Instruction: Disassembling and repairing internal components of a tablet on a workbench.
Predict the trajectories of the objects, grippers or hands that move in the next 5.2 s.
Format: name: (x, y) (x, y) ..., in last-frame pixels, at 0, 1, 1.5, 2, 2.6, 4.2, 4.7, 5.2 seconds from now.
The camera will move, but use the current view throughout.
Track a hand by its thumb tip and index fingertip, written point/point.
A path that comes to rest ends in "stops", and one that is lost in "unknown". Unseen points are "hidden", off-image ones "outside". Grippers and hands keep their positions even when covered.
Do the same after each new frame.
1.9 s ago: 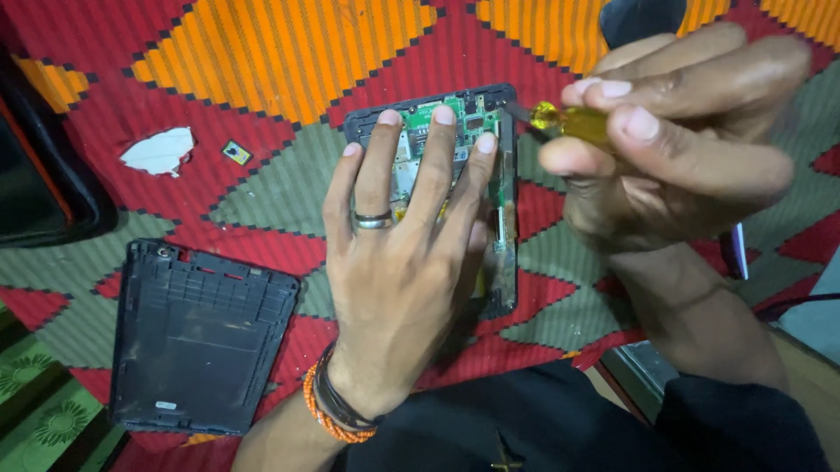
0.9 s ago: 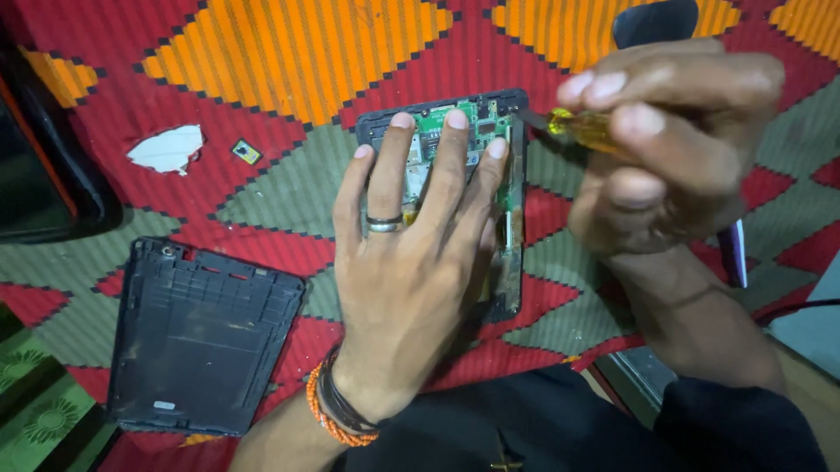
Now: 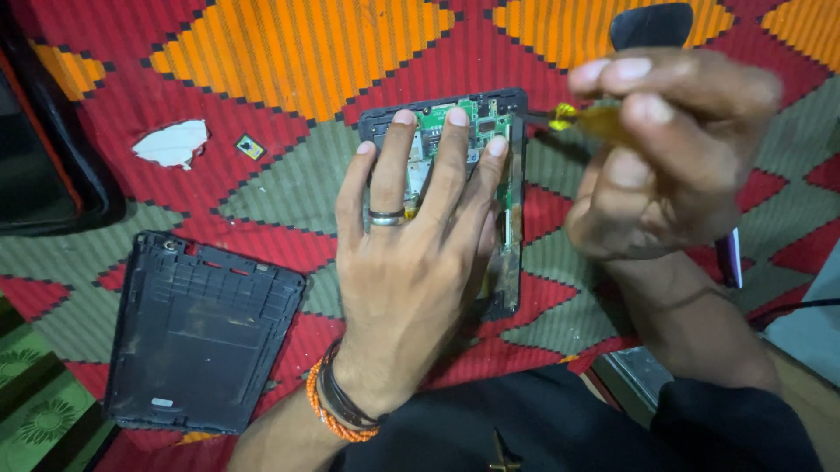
yellow-handled screwdriver: (577, 119) (576, 112) (579, 112) (581, 113) (575, 115) (636, 96) (641, 86) (646, 76)
right hand: (641, 126)/(628, 114) (570, 115)/(668, 92) (622, 128)/(667, 96) (581, 110)/(683, 104) (576, 124)/(632, 70) (707, 138)/(685, 91) unknown

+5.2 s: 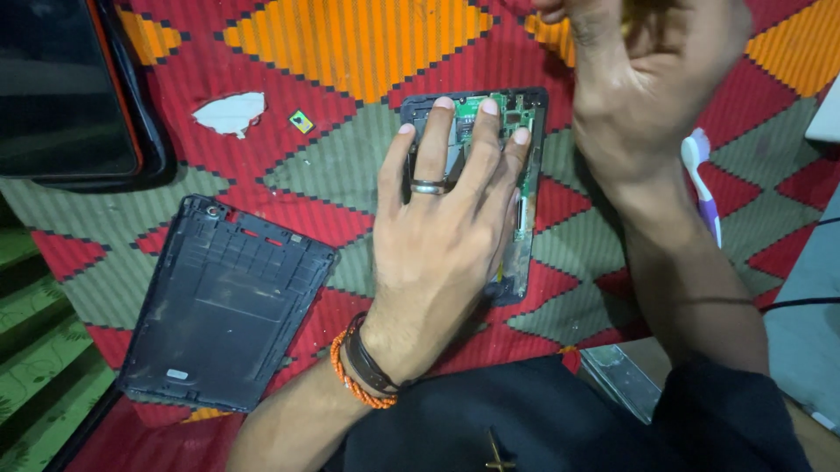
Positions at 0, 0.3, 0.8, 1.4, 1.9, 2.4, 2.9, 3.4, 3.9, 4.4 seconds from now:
yellow-handled screwdriver: (658, 58) (662, 50) (688, 155) (680, 166) (679, 209) (679, 205) (678, 205) (708, 197) (702, 226) (717, 246)
left hand: (511, 193)/(516, 126) (508, 180)/(510, 125) (545, 193)/(541, 180) (540, 193)/(540, 191) (538, 190)/(535, 191) (543, 201)/(545, 190) (548, 202)/(545, 190) (556, 215)/(544, 186) (560, 221)/(554, 210) (565, 236)/(558, 222)

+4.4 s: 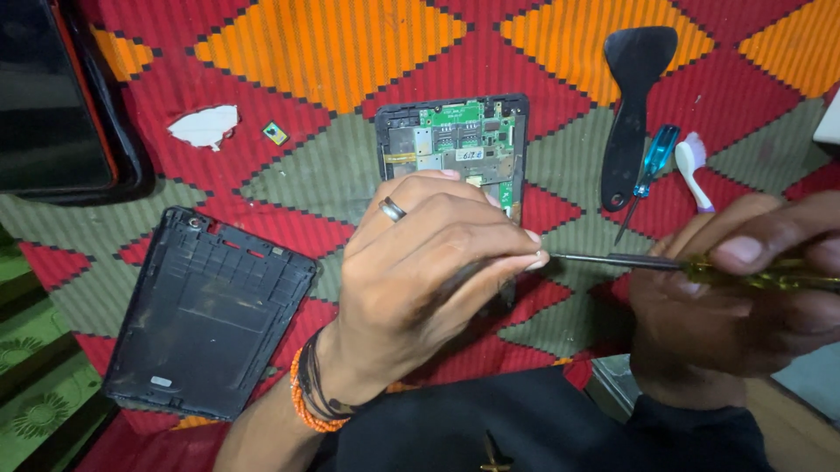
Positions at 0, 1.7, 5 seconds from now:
yellow-handled screwdriver: (706, 271) (676, 205) hidden
left hand: (541, 263)/(531, 249) (416, 69)/(391, 66) outside
right hand: (826, 315)/(806, 260) (735, 207)/(749, 179) unknown

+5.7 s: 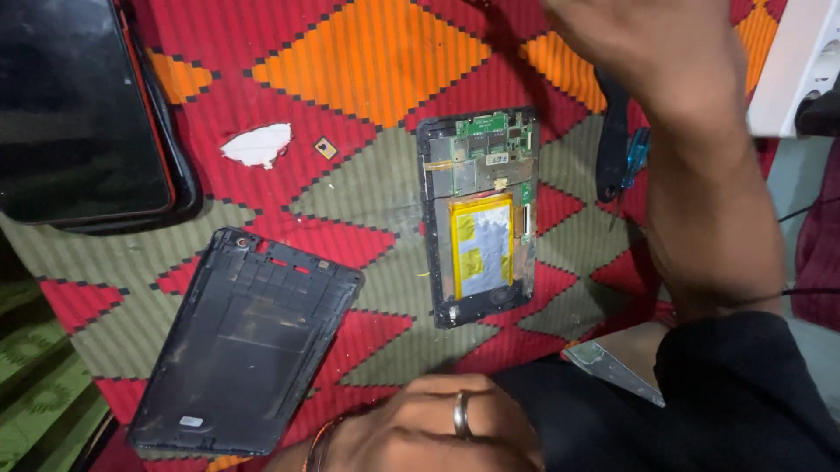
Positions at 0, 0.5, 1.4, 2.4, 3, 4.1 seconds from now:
yellow-handled screwdriver: hidden hidden (570, 267) (564, 261) (555, 271) (478, 99)
left hand: outside (460, 363)/(450, 361) (465, 291)/(451, 278) (462, 289)/(456, 276) (462, 279)/(455, 272) (472, 229)/(448, 155)

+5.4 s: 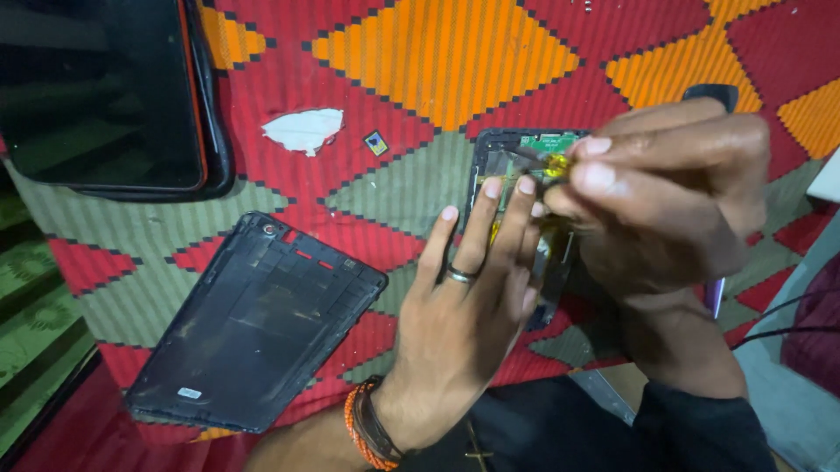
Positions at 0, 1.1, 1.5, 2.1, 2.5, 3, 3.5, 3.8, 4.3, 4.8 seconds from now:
left hand: (532, 262)/(531, 202) (528, 276)/(530, 203) (530, 283)/(535, 206) (530, 281)/(535, 204) (531, 279)/(529, 208) (532, 285)/(540, 204) (532, 280)/(538, 204) (529, 285)/(539, 203) (527, 281)/(535, 203) (529, 273)/(537, 198)
right hand: (562, 192)/(592, 174) (549, 169)/(586, 133) (589, 184)/(592, 116) (553, 185)/(579, 162) (550, 196)/(589, 158) (588, 183)/(592, 135) (561, 176)/(603, 155) (550, 191)/(597, 174) (543, 176)/(575, 151) (559, 192)/(607, 146)

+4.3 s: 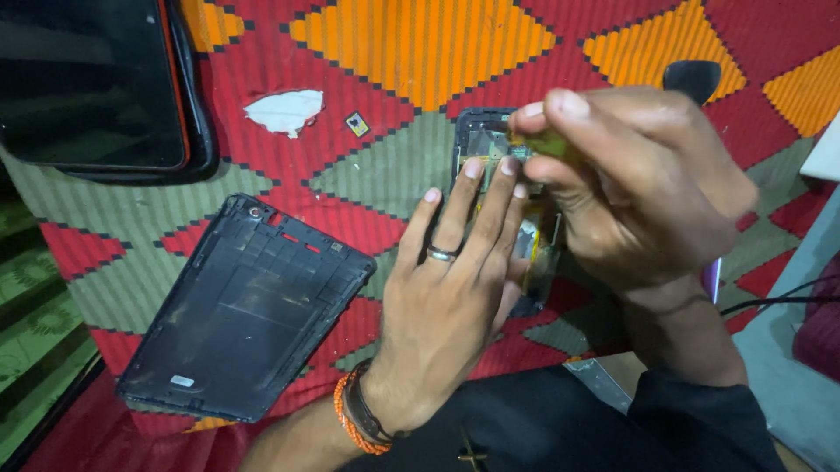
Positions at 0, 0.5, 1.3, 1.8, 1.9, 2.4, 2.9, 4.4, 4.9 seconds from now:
yellow-handled screwdriver: (528, 139) (539, 129) (561, 140) (553, 149) (551, 142) hidden hidden hidden hidden
left hand: (516, 263)/(520, 182) (517, 254)/(523, 176) (527, 265)/(527, 185) (529, 264)/(529, 182) (528, 262)/(526, 185) (525, 265)/(531, 189) (526, 267)/(531, 188) outside outside
right hand: (523, 149)/(552, 120) (538, 164)/(586, 115) (536, 160)/(613, 112) (522, 165)/(585, 127) (520, 162)/(578, 124) (826, 0)/(802, 7) (759, 3)/(762, 8) unknown

